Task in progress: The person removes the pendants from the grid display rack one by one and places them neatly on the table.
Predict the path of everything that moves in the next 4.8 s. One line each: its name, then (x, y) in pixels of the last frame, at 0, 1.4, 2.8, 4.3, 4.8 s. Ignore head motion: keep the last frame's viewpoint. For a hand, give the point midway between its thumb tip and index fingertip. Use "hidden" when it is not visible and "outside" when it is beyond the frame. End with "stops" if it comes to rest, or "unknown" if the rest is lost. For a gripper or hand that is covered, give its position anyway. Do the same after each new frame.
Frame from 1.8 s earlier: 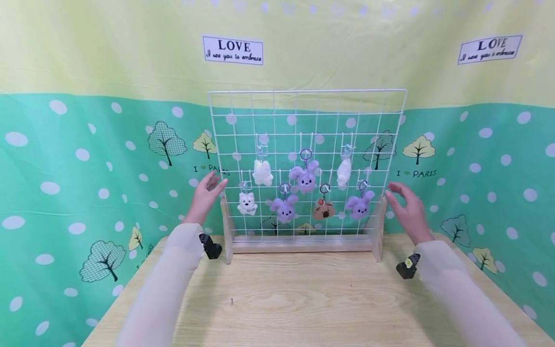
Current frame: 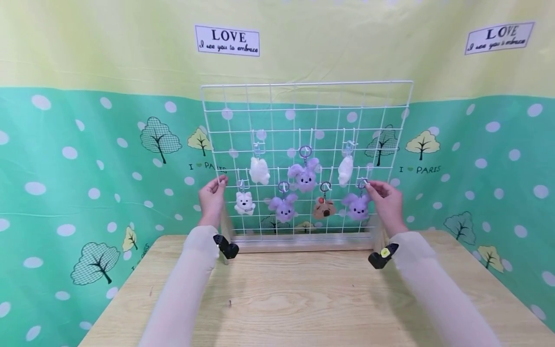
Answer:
purple plush bunny keychain: (357, 207) (360, 211) (318, 256) (293, 278) (292, 278)
right hand: (366, 184) (367, 190) (316, 237) (289, 257) (288, 260)

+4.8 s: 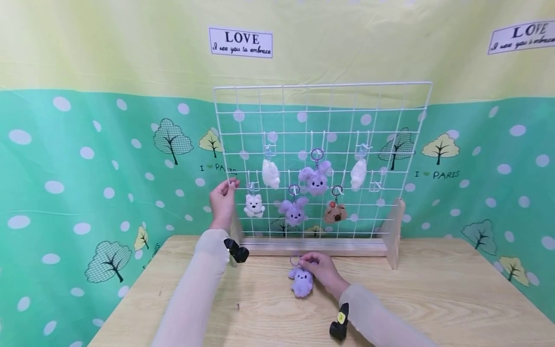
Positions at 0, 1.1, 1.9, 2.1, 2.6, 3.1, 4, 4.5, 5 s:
white plush dog keychain: (359, 174) (359, 174) (359, 174) (359, 174) (359, 174) (358, 175) (356, 177) (359, 180) (350, 209)
right hand: (298, 264) (308, 245) (338, 200) (350, 185) (365, 155) (359, 150) (361, 151) (363, 155) (354, 188)

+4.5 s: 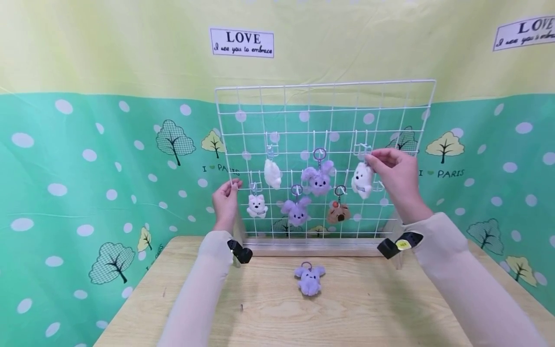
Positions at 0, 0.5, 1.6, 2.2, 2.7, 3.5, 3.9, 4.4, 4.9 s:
white plush dog keychain: (362, 179) (354, 209) (340, 290) (334, 294) (333, 284) stops
right hand: (366, 154) (357, 188) (339, 275) (332, 275) (331, 264) (331, 266) (333, 260) (344, 220) (345, 191)

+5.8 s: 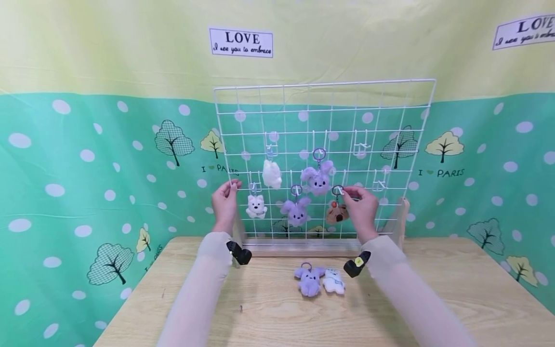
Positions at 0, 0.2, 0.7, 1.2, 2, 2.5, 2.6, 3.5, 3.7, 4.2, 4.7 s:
brown plush capybara keychain: (336, 214) (337, 214) (335, 216) (339, 220) (353, 247) (369, 279) (371, 282) (363, 291) (362, 289) (361, 286) (360, 285)
right hand: (341, 190) (342, 189) (340, 192) (346, 194) (359, 221) (372, 253) (373, 258) (361, 266) (360, 262) (357, 264) (355, 267)

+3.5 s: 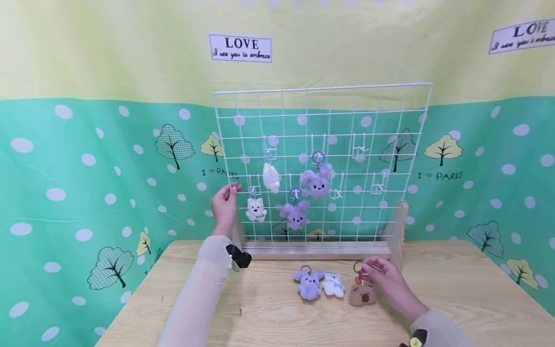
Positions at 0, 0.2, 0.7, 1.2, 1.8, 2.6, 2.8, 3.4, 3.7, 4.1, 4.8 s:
right hand: (361, 268) (360, 265) (357, 267) (354, 270) (355, 266) (351, 218) (348, 206) (330, 170) (324, 159) (323, 156) (318, 158)

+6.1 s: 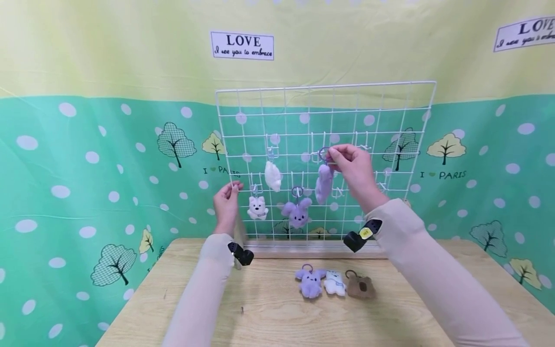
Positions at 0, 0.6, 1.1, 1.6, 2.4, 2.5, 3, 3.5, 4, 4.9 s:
purple plush bunny keychain: (323, 183) (333, 180) (349, 208) (364, 234) (385, 274) (386, 279) (388, 293) stops
right hand: (327, 150) (336, 145) (351, 175) (368, 205) (388, 252) (390, 257) (390, 272) (391, 264) (388, 261) (378, 265)

